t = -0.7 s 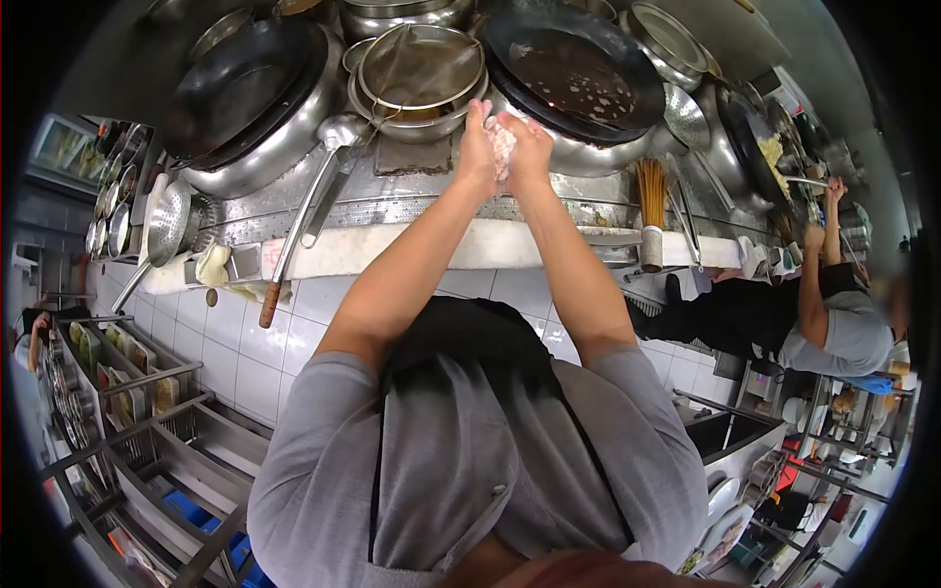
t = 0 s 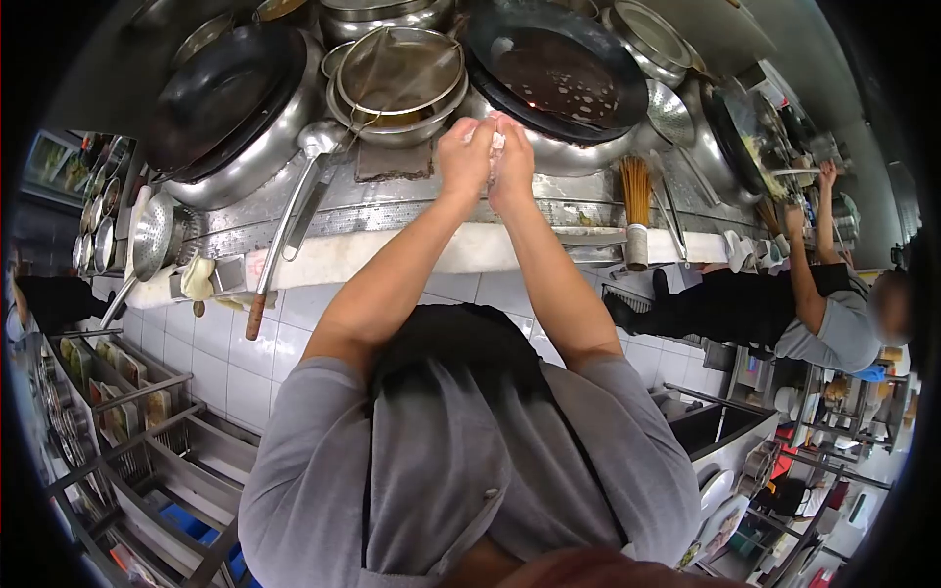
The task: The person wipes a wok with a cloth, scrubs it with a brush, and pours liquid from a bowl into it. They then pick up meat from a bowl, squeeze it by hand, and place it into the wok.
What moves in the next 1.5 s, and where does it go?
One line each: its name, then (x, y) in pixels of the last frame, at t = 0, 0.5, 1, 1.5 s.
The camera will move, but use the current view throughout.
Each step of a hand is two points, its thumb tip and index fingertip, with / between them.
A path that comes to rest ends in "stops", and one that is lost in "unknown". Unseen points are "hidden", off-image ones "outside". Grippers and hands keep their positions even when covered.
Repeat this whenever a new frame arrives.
clump of pale pink raw meat: (496, 144) (477, 148) (489, 153) (470, 153)
left hand: (487, 123)/(487, 125) (459, 121)/(491, 132) (473, 113)/(483, 115) (465, 122)/(490, 132)
right hand: (502, 119)/(495, 119) (481, 127)/(490, 128) (490, 114)/(485, 107) (471, 132)/(478, 137)

